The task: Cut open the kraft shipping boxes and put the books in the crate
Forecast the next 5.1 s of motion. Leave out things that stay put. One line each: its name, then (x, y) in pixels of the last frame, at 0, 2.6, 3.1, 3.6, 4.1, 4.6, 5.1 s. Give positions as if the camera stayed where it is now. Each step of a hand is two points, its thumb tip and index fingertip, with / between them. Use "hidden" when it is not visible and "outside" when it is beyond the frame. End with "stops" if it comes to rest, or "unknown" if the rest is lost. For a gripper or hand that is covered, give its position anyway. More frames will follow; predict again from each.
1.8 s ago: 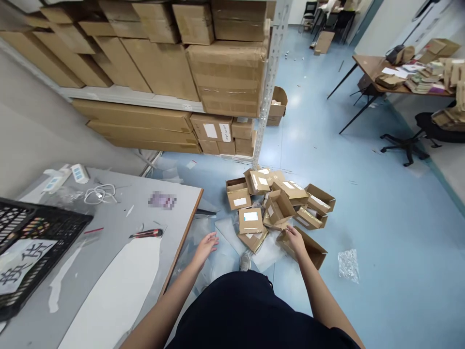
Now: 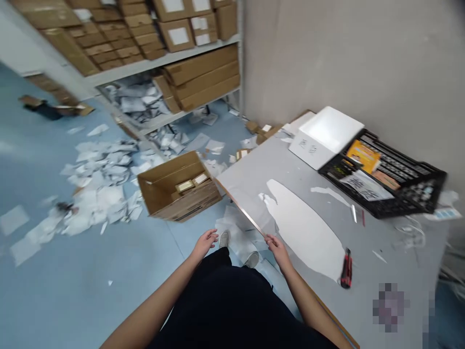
small kraft box with yellow tape and labels: (185, 185) (179, 183) (181, 190) (171, 184) (157, 167) (143, 169) (172, 174)
left hand: (218, 235)/(217, 231) (174, 187)/(173, 188) unknown
right hand: (266, 239)/(264, 236) (185, 184)/(188, 182) (186, 187)/(189, 186) (180, 184)/(183, 182) (174, 173)/(175, 168) (160, 180)/(168, 168) (192, 182)/(203, 176)

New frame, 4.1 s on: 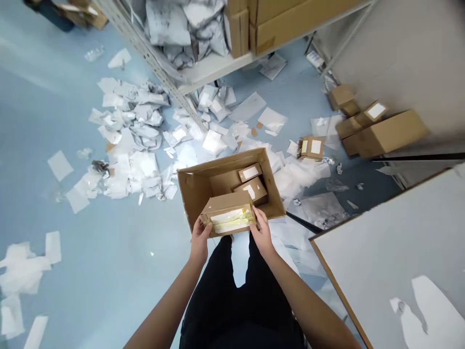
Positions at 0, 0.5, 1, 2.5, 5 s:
small kraft box with yellow tape and labels: (229, 214) (246, 281) (322, 339) (387, 252) (387, 252)
small kraft box with white labels: (250, 173) (250, 173) (250, 173) (250, 173) (229, 197)
left hand: (210, 223)/(207, 213) (208, 325)/(210, 273) outside/(290, 337) (256, 254)/(255, 245) unknown
right hand: (252, 222)/(253, 207) outside/(303, 323) outside (333, 254)/(322, 239) (250, 194)/(249, 192)

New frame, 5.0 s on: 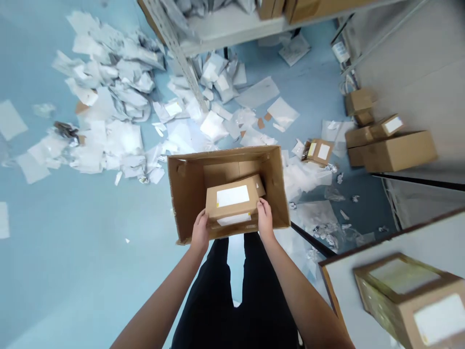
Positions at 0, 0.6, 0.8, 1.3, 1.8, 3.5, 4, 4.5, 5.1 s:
small kraft box with white labels: (232, 203) outside outside outside outside hidden hidden hidden outside
larger taped kraft box with torn label: (256, 185) (256, 185) (256, 185) (256, 185) (256, 185) hidden (249, 194) (242, 191) (226, 202)
right hand: (261, 204)/(258, 200) outside outside outside unknown

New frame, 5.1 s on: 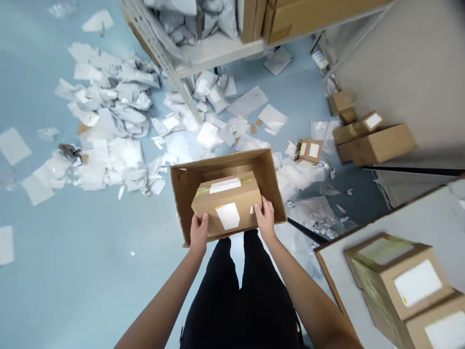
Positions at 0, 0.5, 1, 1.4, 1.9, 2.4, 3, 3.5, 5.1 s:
larger taped kraft box with torn label: (227, 205) (245, 264) outside outside outside outside outside outside outside
left hand: (207, 214)/(205, 211) (204, 294)/(210, 272) outside outside outside outside outside outside outside
right hand: (258, 206)/(260, 196) (317, 338)/(322, 305) outside outside outside outside outside outside outside

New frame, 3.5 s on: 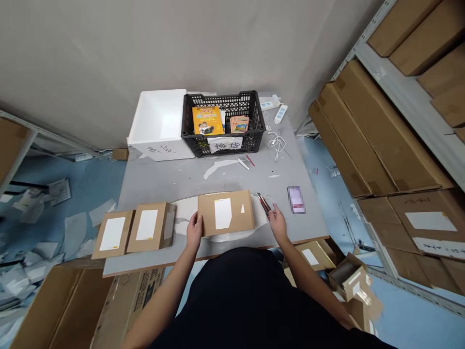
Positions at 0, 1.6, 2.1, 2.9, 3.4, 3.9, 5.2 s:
larger taped kraft box with torn label: (226, 213) (226, 212) (226, 201) (227, 216) (225, 219) (225, 215) (222, 208)
left hand: (201, 216)/(200, 212) (199, 202)/(202, 203) (192, 207)/(198, 205) (192, 218)/(196, 212) (203, 213)/(204, 206) (190, 203)/(199, 201) (192, 192)/(199, 190)
right hand: (271, 212)/(273, 204) (252, 200)/(249, 196) unknown

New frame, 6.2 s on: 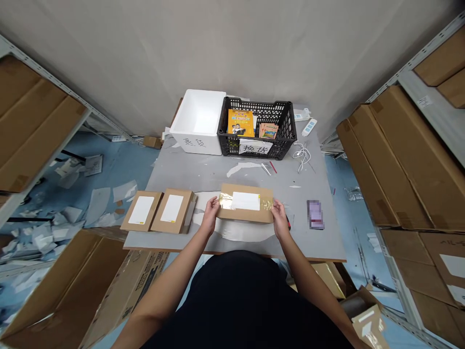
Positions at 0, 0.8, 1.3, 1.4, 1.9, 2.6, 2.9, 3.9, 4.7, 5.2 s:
larger taped kraft box with torn label: (246, 204) (250, 202) (245, 202) (237, 202) (245, 202) (235, 208) (236, 208) (232, 208) (257, 214) (244, 214)
left hand: (217, 203)/(217, 198) (215, 202)/(215, 198) (226, 209)/(222, 200) (220, 209)/(215, 201) (217, 208)/(216, 200) (212, 210)/(209, 205) (212, 210)/(210, 205) (211, 207)/(209, 199) (227, 219)/(225, 212) (220, 221)/(218, 213)
right hand: (274, 208)/(275, 201) (260, 211)/(263, 198) (267, 212)/(268, 201) (260, 211)/(261, 199) (255, 213)/(256, 201) (262, 211)/(260, 206) (256, 216)/(249, 209) (257, 211)/(255, 202) (286, 213)/(286, 205) (273, 219)/(271, 213)

